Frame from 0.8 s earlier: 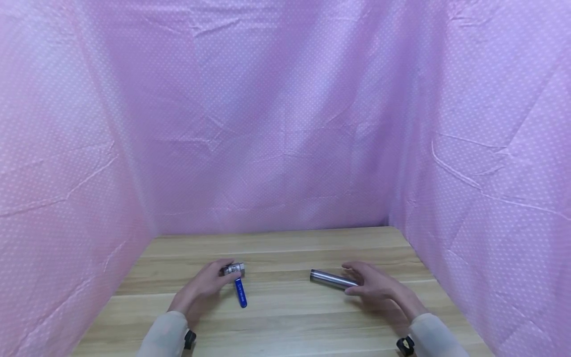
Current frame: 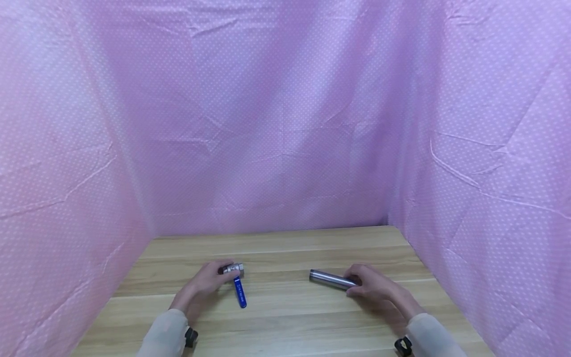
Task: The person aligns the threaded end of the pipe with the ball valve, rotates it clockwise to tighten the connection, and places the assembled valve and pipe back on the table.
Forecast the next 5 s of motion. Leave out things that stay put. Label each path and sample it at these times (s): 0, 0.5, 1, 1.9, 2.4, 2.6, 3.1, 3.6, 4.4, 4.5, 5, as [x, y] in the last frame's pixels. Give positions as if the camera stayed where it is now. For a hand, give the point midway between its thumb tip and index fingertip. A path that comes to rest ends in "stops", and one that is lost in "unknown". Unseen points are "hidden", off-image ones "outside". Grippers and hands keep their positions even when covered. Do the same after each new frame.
metal ball valve with blue handle: [235, 272] [235, 271] [234, 270] [243, 263] [249, 256] [251, 254] [256, 254] [261, 255] stops
threaded steel pipe: [334, 280] [335, 278] [336, 275] [335, 263] [328, 252] [325, 250] [316, 247] [314, 249] stops
left hand: [235, 273] [235, 271] [233, 269] [240, 262] [243, 255] [245, 255] [252, 255] [258, 256] stops
right hand: [344, 293] [345, 290] [346, 282] [346, 267] [340, 255] [338, 253] [332, 252] [331, 254] [329, 253] stops

